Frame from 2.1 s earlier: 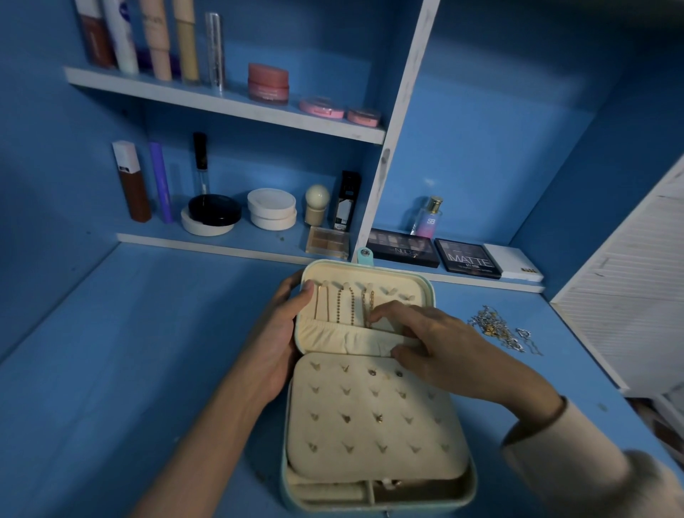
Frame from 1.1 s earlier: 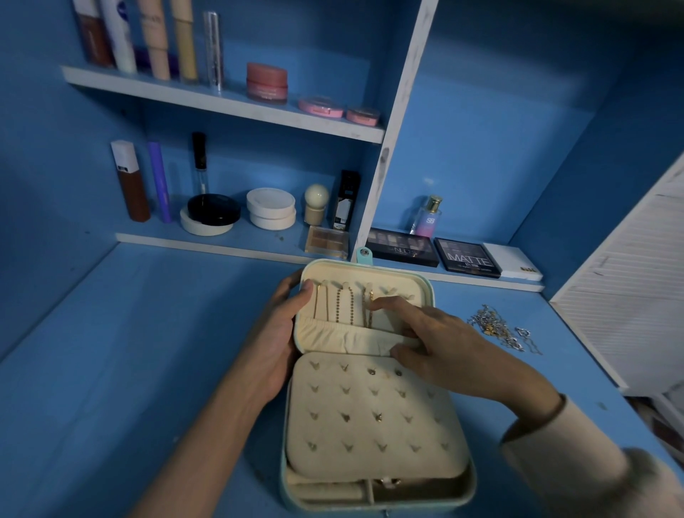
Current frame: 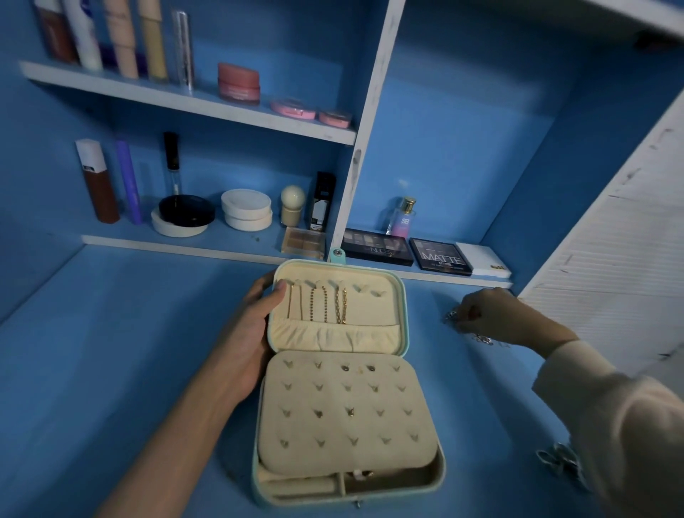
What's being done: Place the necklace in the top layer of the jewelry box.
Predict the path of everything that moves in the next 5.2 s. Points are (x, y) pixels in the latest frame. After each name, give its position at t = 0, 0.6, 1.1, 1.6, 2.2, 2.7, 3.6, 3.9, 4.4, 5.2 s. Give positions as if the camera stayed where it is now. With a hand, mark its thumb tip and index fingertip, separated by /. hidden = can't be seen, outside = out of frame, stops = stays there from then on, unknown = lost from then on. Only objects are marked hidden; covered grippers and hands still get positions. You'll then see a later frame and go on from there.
thin gold necklace: (462, 320) (474, 300) (460, 269) (463, 267) (483, 276) (494, 273) (425, 285) (378, 301) (390, 315) (361, 327)
left hand: (288, 282)/(295, 267) (288, 282)/(295, 268) (286, 293)/(297, 278) (325, 268)/(322, 244) (464, 258)/(470, 262) (400, 268)/(406, 275) (361, 217)/(364, 224) (381, 196)/(383, 202) (392, 236)/(396, 245) (343, 305)/(342, 310)
right hand: (454, 324)/(460, 321) (484, 279)/(480, 281) (474, 240)/(466, 219) (461, 235)/(456, 212) (500, 242)/(499, 219) (512, 270)/(518, 252) (470, 289)/(470, 269) (395, 302)/(392, 282) (389, 265)/(377, 254) (362, 295)/(354, 298)

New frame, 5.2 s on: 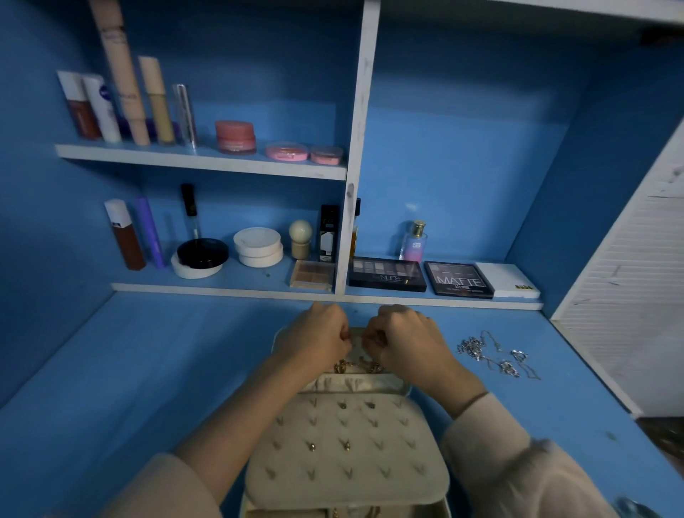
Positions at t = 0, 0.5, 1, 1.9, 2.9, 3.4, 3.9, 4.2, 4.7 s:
thin gold necklace: (363, 363) (365, 365) (364, 364) (360, 353) (367, 341) (365, 342) (363, 342) (362, 342) (358, 353)
left hand: (348, 339)/(348, 344) (352, 355)/(361, 334) (342, 338)/(354, 330) (282, 331)/(292, 313) (283, 324)/(287, 285) (284, 325)/(290, 287) (283, 324)/(289, 286) (284, 324)/(291, 289) (287, 325)/(299, 298)
right hand: (366, 329)/(360, 331) (388, 345)/(368, 346) (387, 344)/(368, 339) (374, 347)/(373, 338) (376, 377)/(376, 359) (370, 374)/(363, 336) (372, 370)/(367, 337) (368, 368)/(364, 336) (425, 312)/(419, 308)

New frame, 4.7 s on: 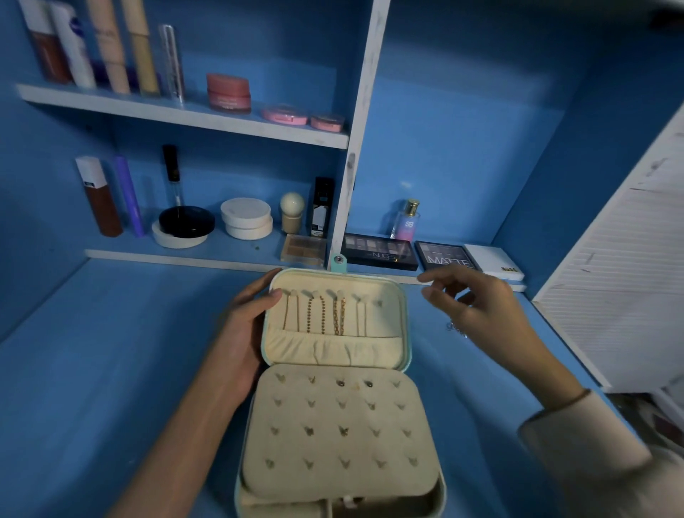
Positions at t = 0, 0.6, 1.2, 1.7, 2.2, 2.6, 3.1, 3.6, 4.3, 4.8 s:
sparkly silver necklace: (453, 326) (460, 326) (462, 326) (456, 326) (462, 311) (430, 315) (439, 316) (440, 311) (460, 292) (466, 287)
left hand: (282, 297)/(294, 270) (279, 300)/(292, 273) (280, 301)/(292, 275) (279, 301)/(292, 274) (281, 302)/(294, 274) (278, 306)/(285, 285) (349, 281)/(362, 265) (431, 310)/(434, 297) (441, 303)/(442, 301) (360, 283)/(364, 295)
right hand: (423, 288)/(417, 283) (458, 321)/(465, 321) (479, 306)/(463, 307) (470, 323)/(456, 321) (474, 287)/(460, 279) (434, 304)/(426, 294) (438, 303)/(438, 288) (440, 309)/(446, 282) (479, 293)/(485, 273) (524, 290)/(539, 276)

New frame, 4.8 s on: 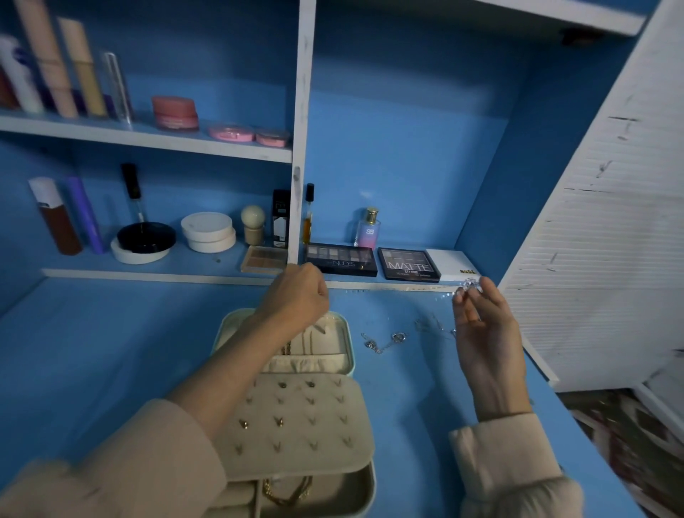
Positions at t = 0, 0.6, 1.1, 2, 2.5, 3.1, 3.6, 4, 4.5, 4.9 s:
mint green jewelry box: (282, 411) (282, 411) (282, 411) (282, 411) (282, 411) (282, 411) (282, 411) (288, 413) (281, 404) (270, 400)
sparkly silver necklace: (411, 290) (399, 281) (320, 313) (326, 339) (330, 345) (328, 346) (329, 343) (329, 344) (333, 329) (331, 323)
left hand: (314, 291)/(318, 302) (327, 250)/(332, 259) (328, 236)/(323, 253) (329, 272)/(332, 280) (319, 320)/(318, 325) (315, 331)/(324, 314) (309, 319)/(324, 311) (232, 320)/(232, 312) (227, 303)/(244, 288) (222, 300)/(241, 280)
right hand: (466, 291)/(478, 277) (461, 305)/(468, 289) (349, 326)/(347, 320) (359, 280)/(350, 284) (338, 321)/(332, 324) (358, 325)/(334, 322) (347, 321)/(329, 323) (342, 347)/(334, 343) (345, 344)/(338, 337) (347, 340)/(335, 334)

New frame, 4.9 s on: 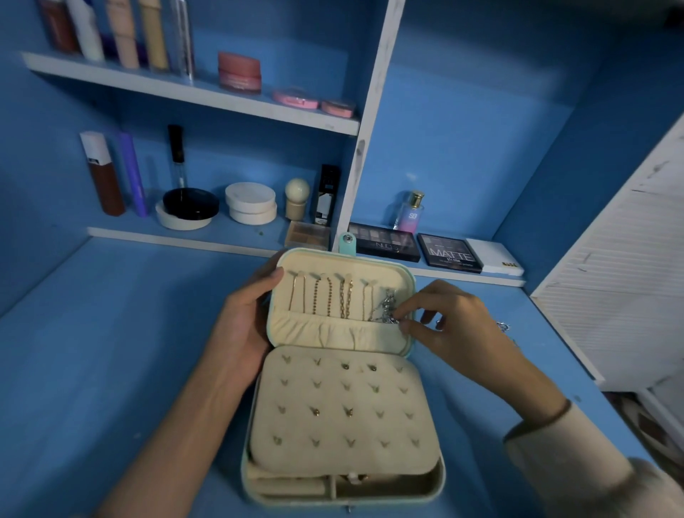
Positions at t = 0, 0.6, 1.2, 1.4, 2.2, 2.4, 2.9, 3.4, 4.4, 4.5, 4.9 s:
right hand: (402, 324)/(391, 317) (413, 314)/(412, 311) (395, 328)/(393, 328) (399, 331)/(396, 333) (396, 330)/(393, 333) (395, 326)/(394, 328) (393, 329)/(391, 330) (395, 327)/(392, 329) (412, 302)/(405, 295) (416, 303)/(407, 299) (411, 292)/(409, 284)

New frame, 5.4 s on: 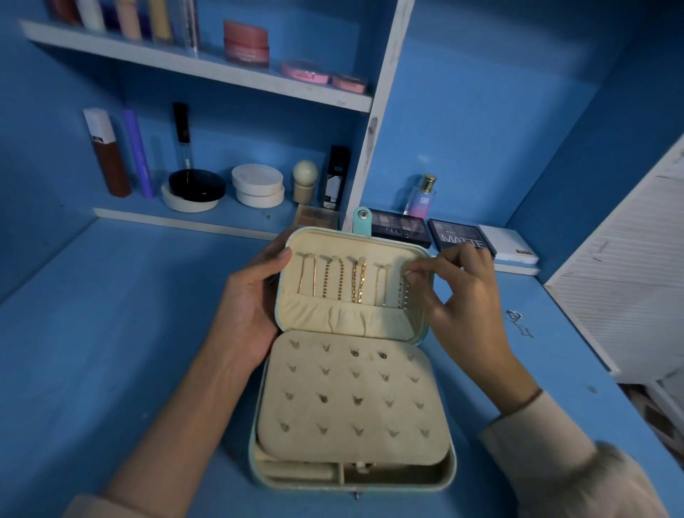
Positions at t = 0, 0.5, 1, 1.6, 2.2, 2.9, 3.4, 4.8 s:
mint green jewelry box: (354, 360) (354, 360) (354, 361) (354, 360) (353, 361) (352, 362) (351, 363) (343, 376)
thin silver pendant necklace: (514, 317) (514, 317) (514, 317) (514, 317) hidden hidden hidden (452, 289)
left hand: (294, 256)/(309, 232) (296, 257)/(315, 236) (295, 256)/(312, 232) (294, 256)/(311, 232) (293, 257)/(313, 235) (294, 254)/(305, 229) (293, 255)/(301, 228) (293, 283)/(299, 271)
right hand: (415, 267)/(410, 262) (412, 264)/(407, 263) (416, 273)/(412, 261) (423, 271)/(413, 262) (441, 277)/(423, 275) (459, 288)/(445, 283) (458, 310)/(446, 303) (447, 291)/(444, 287)

